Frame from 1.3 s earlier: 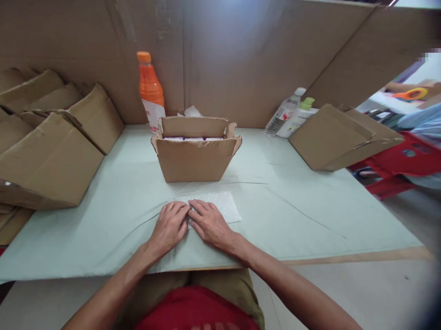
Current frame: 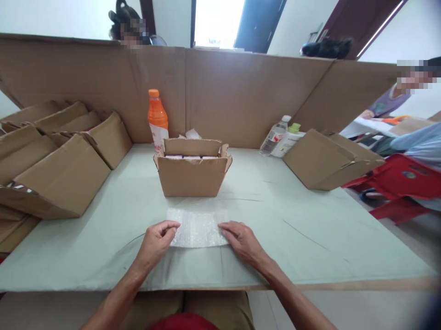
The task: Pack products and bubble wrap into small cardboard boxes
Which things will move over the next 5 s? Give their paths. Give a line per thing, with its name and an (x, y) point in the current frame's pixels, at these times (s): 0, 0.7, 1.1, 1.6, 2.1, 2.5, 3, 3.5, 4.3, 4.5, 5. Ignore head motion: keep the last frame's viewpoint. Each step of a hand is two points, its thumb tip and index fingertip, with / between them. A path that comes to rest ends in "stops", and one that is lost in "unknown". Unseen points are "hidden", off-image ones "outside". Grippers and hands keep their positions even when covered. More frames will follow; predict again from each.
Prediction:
cardboard box with purple-white packs: (192, 171) (192, 171) (192, 171) (192, 171) (196, 167) (249, 211) (302, 217) (406, 214) hidden hidden hidden
bubble wrap sheet: (198, 229) (196, 153) (197, 154) (196, 151) (196, 151) (196, 151) (196, 151) hidden hidden hidden hidden
cardboard box with white carton: (59, 179) (59, 179) (59, 179) (59, 179) (59, 179) (59, 179) (59, 179) (59, 179) (59, 179) (54, 175) (108, 194)
left hand: (176, 228)/(179, 227) (185, 151)/(166, 163) (181, 149)/(172, 159) (168, 143)/(172, 148) (175, 173)/(171, 164) (200, 211)/(197, 199) (215, 222)/(208, 206) (214, 225)/(213, 219) (155, 197)/(161, 186) (72, 170)/(70, 154) (53, 219)/(56, 193)
right hand: (224, 230)/(216, 228) (219, 158)/(217, 165) (222, 152)/(219, 156) (230, 142)/(226, 150) (219, 177)/(221, 167) (273, 246)/(287, 219) (314, 243)/(332, 227) (398, 234)/outside (193, 267)/(185, 242) (174, 285)/(165, 255) (182, 267)/(171, 250)

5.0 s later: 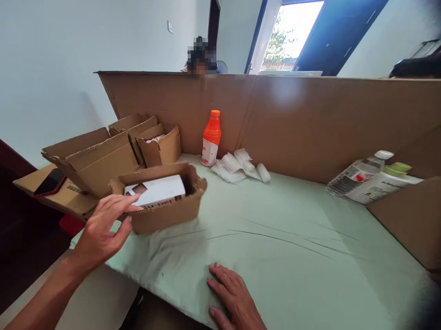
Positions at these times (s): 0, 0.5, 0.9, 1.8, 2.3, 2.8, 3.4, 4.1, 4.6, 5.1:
cardboard box with white carton: (162, 199) (178, 221) (217, 202) (225, 199) (225, 200) (231, 197) (232, 191) (233, 190) (230, 183) (230, 183)
bubble wrap strip: (260, 172) (260, 172) (260, 172) (283, 180) (285, 227) (285, 227) (275, 224) (296, 247) (281, 236) (280, 247)
left hand: (130, 213)/(139, 193) (152, 237)/(146, 218) (194, 217)/(184, 200) (203, 213)/(195, 199) (203, 213)/(195, 198) (202, 211)/(192, 192) (202, 211)/(192, 191) (200, 211)/(192, 190) (197, 204)/(191, 189) (195, 205)/(191, 190)
right hand: (216, 305)/(208, 278) (217, 282)/(221, 246) (238, 244)/(240, 218) (281, 190)/(288, 182) (298, 252)/(290, 243) (250, 229)/(253, 215) (291, 228)/(274, 219) (251, 225)/(251, 211) (307, 250)/(287, 234) (311, 269)/(309, 272)

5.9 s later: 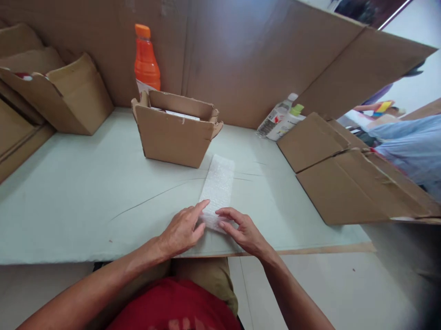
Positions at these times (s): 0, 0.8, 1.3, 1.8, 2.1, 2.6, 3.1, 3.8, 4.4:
bubble wrap strip: (217, 191) (220, 189) (213, 196) (214, 198) (212, 202) (209, 207) (209, 214) (205, 209) (208, 224)
left hand: (201, 225)/(210, 200) (204, 212)/(209, 188) (199, 219)/(206, 200) (198, 227)/(209, 208) (197, 220)/(204, 203) (193, 223)/(201, 204) (193, 227)/(204, 206) (195, 218)/(184, 193) (203, 231)/(196, 195)
right hand: (222, 221)/(216, 215) (218, 225)/(212, 217) (227, 226)/(221, 217) (220, 227)/(215, 218) (221, 229)/(220, 217) (220, 228)/(216, 217) (216, 227)/(212, 215) (214, 217)/(211, 208) (207, 229)/(206, 213)

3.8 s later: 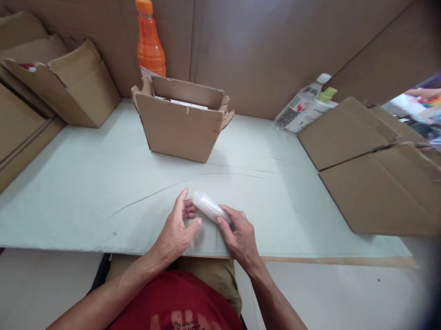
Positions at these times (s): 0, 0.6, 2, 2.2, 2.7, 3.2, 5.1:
cardboard box with white carton: (182, 123) (182, 123) (188, 163) (181, 169) (178, 173) (165, 170) (321, 152)
bubble wrap strip: (209, 208) (211, 223) (278, 205) (317, 171) (234, 153) (367, 142) (367, 142)
left hand: (198, 217)/(188, 189) (206, 232)/(199, 193) (174, 172)/(204, 149) (179, 199)/(212, 178) (178, 196)/(207, 179) (151, 206)/(166, 189) (287, 173)/(272, 151)
right hand: (219, 217)/(216, 207) (209, 231)/(209, 212) (315, 201)/(306, 191) (402, 161)/(380, 152) (239, 142)/(244, 142) (255, 146)/(249, 147) (310, 173)/(341, 165)

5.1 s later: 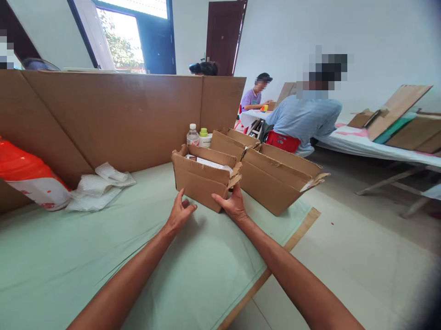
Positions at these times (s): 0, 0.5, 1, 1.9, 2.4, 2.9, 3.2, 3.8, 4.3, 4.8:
cardboard box with white carton: (205, 179) (215, 162) (217, 160) (208, 160) stops
cardboard box with snack bags: outside outside outside outside outside outside (52, 326) (44, 291) (75, 253) (79, 260)
left hand: (197, 204)/(185, 188) (211, 182)/(204, 169) (211, 183)/(207, 170) (101, 262)/(107, 245) outside outside unknown
right hand: (213, 194)/(227, 177) (217, 191)/(227, 177) (221, 195)/(220, 189) (179, 255)/(175, 236) unknown

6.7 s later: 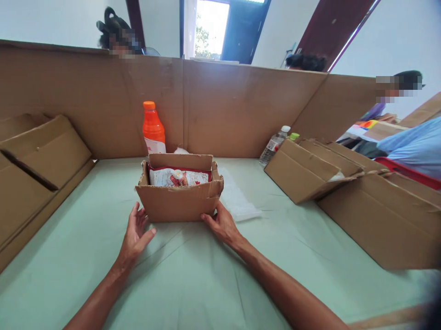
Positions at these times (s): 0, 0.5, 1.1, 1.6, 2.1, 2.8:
bubble wrap strip: (236, 196) (236, 196) (233, 202) (235, 236) (244, 267) (253, 256)
left hand: (155, 225)/(140, 201) (153, 227)/(140, 203) (151, 227)/(138, 204) (151, 250)/(140, 223) (220, 284)/(224, 248) (223, 274)/(224, 243)
right hand: (205, 215)/(206, 202) (207, 213)/(205, 199) (247, 213)/(237, 210) (244, 259)/(239, 258) (242, 288)/(233, 268) (246, 287)/(236, 281)

